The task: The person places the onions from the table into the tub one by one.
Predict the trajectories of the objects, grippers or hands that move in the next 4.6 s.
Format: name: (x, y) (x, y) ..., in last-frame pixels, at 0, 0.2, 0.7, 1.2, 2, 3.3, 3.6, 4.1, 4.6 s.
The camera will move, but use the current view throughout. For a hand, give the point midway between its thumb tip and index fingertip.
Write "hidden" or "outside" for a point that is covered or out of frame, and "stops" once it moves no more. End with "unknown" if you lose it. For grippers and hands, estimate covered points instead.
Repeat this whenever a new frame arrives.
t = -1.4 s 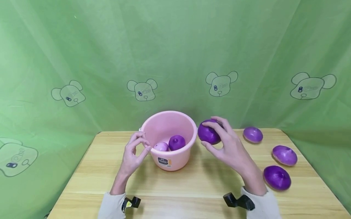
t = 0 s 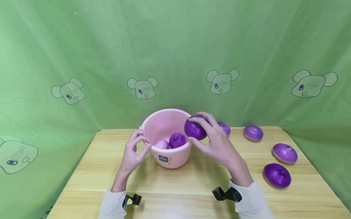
dark purple onion: (196, 127) (194, 127) (190, 127) (185, 127) (179, 128) (173, 131) (173, 132) (176, 140) (176, 140)
right hand: (197, 129) (195, 129) (191, 129) (186, 129) (181, 130) (175, 132) (174, 133) (175, 134) (181, 133)

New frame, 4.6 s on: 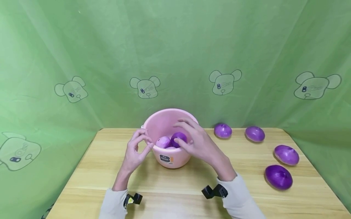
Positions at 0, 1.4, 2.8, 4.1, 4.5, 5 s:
right hand: (183, 133) (204, 141) (228, 138) (256, 134) (263, 135) (268, 138)

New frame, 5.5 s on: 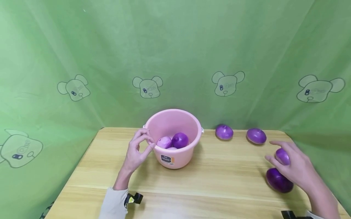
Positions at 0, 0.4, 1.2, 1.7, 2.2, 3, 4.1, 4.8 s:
right hand: (276, 148) (276, 153) (280, 162) (279, 165) (278, 167) (278, 171) stops

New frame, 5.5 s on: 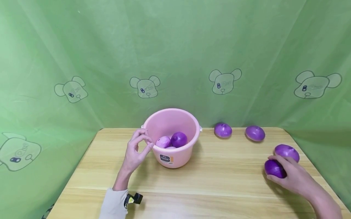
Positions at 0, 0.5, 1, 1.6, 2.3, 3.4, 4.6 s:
dark purple onion: (276, 170) (276, 166) (275, 162) (273, 158) (268, 154) (264, 149) (254, 142)
right hand: (275, 166) (275, 163) (273, 159) (271, 155) (267, 152) (263, 146) (253, 140)

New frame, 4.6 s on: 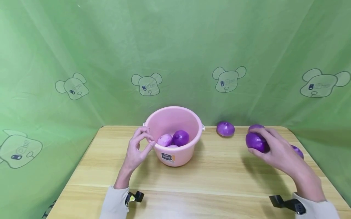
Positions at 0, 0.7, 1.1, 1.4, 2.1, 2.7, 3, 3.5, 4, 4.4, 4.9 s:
dark purple onion: (258, 142) (254, 139) (251, 137) (249, 136) (245, 134) (242, 132) (239, 131) (236, 129) (232, 128) (228, 126) (225, 125)
right hand: (257, 139) (252, 136) (250, 135) (248, 134) (244, 132) (241, 130) (239, 130) (236, 129) (232, 127) (228, 126) (225, 125)

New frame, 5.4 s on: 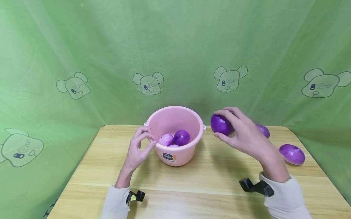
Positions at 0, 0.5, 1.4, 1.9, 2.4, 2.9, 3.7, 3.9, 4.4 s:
dark purple onion: (222, 123) (218, 123) (203, 122) (195, 121) (189, 120) (183, 123) (182, 128) (179, 130) (184, 138)
right hand: (223, 124) (219, 123) (205, 122) (197, 122) (192, 122) (187, 124) (186, 129) (187, 129) (190, 130)

